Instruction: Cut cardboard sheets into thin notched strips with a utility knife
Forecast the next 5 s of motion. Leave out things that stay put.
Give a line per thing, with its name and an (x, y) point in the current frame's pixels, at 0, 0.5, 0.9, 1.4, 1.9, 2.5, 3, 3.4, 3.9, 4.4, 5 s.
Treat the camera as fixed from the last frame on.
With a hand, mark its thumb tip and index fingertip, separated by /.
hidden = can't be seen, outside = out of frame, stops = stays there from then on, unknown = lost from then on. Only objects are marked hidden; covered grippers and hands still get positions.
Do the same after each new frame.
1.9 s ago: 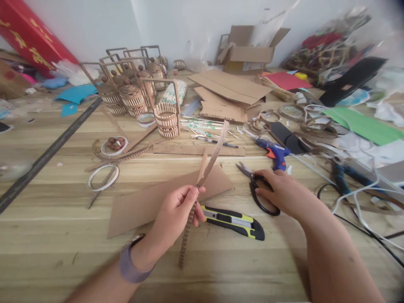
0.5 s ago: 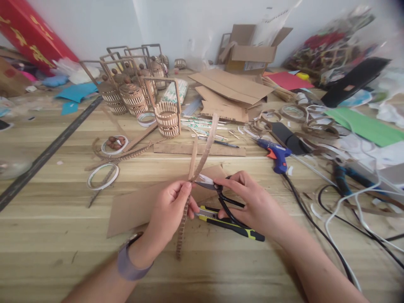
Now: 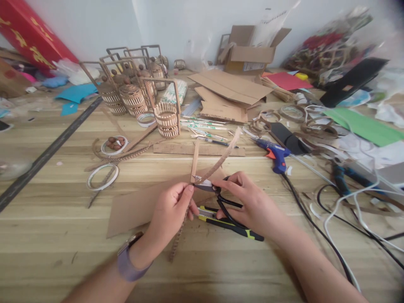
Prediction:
black scissors: (221, 196) (234, 198) (242, 177) (248, 177) stops
thin corrugated cardboard strip: (188, 200) (189, 200) (194, 202) (208, 206) (211, 208) (211, 208) (209, 210) (209, 210) (207, 218) (205, 218) (204, 215)
left hand: (194, 184)/(198, 195) (196, 184)/(198, 191) (201, 189)/(202, 197) (208, 205)/(211, 214) (210, 210)/(211, 220) (214, 211)/(215, 212) (210, 207)/(213, 219) (212, 210)/(214, 217) (213, 208)/(207, 215) (207, 211)/(204, 216) (206, 209)/(201, 216)
right hand: (218, 207)/(211, 184) (222, 202)/(216, 185) (240, 179)/(237, 169) (211, 204)/(211, 200) (215, 204)/(216, 207) (218, 201)/(217, 205) (216, 203)/(217, 209) (218, 201)/(218, 207) (214, 209)/(211, 212) (213, 207)/(213, 213) (211, 209)/(209, 214)

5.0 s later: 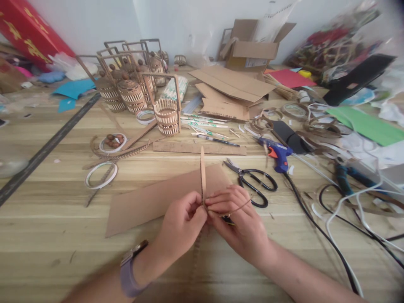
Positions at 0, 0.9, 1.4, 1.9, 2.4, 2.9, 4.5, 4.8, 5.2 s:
thin corrugated cardboard strip: (205, 215) (207, 215) (206, 215) (206, 210) (206, 208) (204, 208) (212, 202) (213, 193) (225, 184)
left hand: (207, 208)/(202, 216) (212, 203)/(219, 206) (209, 207)/(217, 211) (211, 203)/(219, 206) (212, 204)/(220, 206) (209, 202)/(219, 206) (213, 201)/(203, 197) (207, 195)/(203, 198) (224, 208)/(225, 205)
right hand: (212, 209)/(210, 214) (217, 206)/(215, 210) (217, 205)/(216, 213) (212, 208)/(211, 208) (217, 204)/(216, 207) (220, 204)/(216, 207) (232, 187)/(229, 189) (228, 186)/(228, 189) (230, 183)/(229, 185)

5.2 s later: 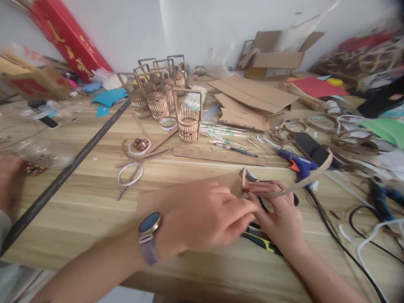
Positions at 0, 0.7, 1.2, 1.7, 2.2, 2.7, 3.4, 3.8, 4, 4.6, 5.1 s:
thin corrugated cardboard strip: (244, 194) (232, 214) (239, 217) (230, 213) (229, 214) (227, 215) (225, 212) (225, 212) stops
right hand: (249, 193)/(248, 195) (257, 190)/(254, 192) (256, 201)/(255, 203) (245, 205)/(241, 206) (246, 203)/(240, 201) (242, 206)/(239, 206) (242, 207)/(238, 208) (241, 204)/(238, 204) (237, 205)/(236, 206) (243, 203)/(241, 206) (237, 205)/(236, 205)

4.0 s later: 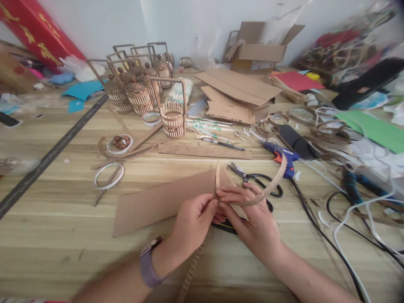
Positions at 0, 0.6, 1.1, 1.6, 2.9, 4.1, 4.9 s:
black scissors: (254, 179) (254, 179) (254, 179) (254, 179) (251, 184) (237, 197) (235, 203)
thin corrugated cardboard strip: (213, 210) (215, 211) (215, 212) (214, 214) (203, 215) (196, 211) (197, 214)
left hand: (222, 198)/(226, 209) (223, 202)/(228, 208) (224, 200)/(228, 210) (227, 200)/(228, 207) (212, 188)/(216, 197) (206, 180)/(206, 196) (207, 185)/(211, 199)
right hand: (223, 202)/(222, 203) (229, 200)/(227, 203) (224, 202)/(223, 202) (225, 203)/(225, 205) (252, 191)/(251, 180) (239, 202)/(225, 182) (233, 207)/(220, 189)

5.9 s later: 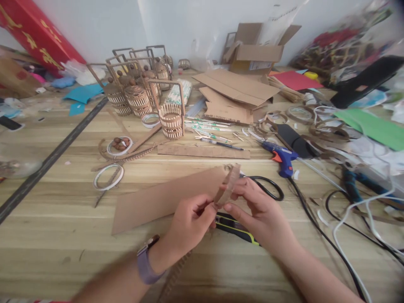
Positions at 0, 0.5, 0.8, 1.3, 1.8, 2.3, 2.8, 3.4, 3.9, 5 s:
left hand: (217, 205)/(215, 218) (219, 206)/(218, 222) (220, 208)/(222, 219) (218, 207)/(215, 220) (218, 203)/(223, 211) (217, 206)/(220, 216) (219, 202)/(225, 209) (217, 204)/(226, 210) (216, 200)/(225, 198) (218, 200)/(223, 205)
right hand: (224, 201)/(218, 193) (222, 204)/(220, 203) (225, 202)/(221, 207) (226, 201)/(224, 206) (225, 204)/(222, 209) (229, 200)/(226, 206) (224, 204)/(220, 207) (223, 204)/(222, 210) (222, 206)/(220, 209) (222, 202)/(222, 207)

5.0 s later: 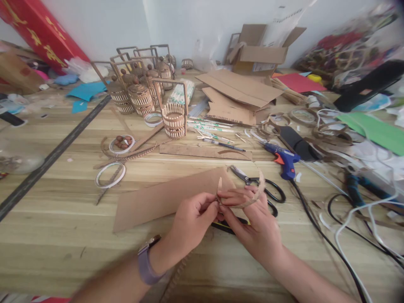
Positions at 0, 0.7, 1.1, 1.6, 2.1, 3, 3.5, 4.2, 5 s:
thin corrugated cardboard strip: (213, 210) (211, 214) (214, 215) (208, 218) (240, 208) (164, 148) stops
yellow and black utility knife: (226, 226) (226, 226) (226, 226) (226, 226) (226, 226) (226, 226) (225, 225) (254, 220) (254, 220)
rectangular cardboard sheet: (172, 198) (172, 198) (172, 198) (172, 198) (172, 198) (186, 191) (182, 189) (201, 188) (201, 185)
long narrow cardboard piece: (206, 151) (206, 151) (206, 151) (206, 151) (206, 151) (206, 151) (206, 151) (203, 150) (200, 137)
left hand: (220, 201)/(225, 205) (224, 211)/(229, 209) (225, 216)/(229, 211) (228, 208)/(228, 206) (219, 226)/(220, 245) (186, 206)/(188, 182) (173, 201)/(181, 177) (194, 202)/(201, 182) unknown
right hand: (225, 203)/(224, 207) (244, 188)/(243, 191) (266, 175)/(278, 181) (261, 173)/(271, 174) (319, 157)/(310, 162) (342, 150)/(372, 130) (235, 237)/(232, 221) (242, 167)/(237, 167) (227, 149)/(227, 151)

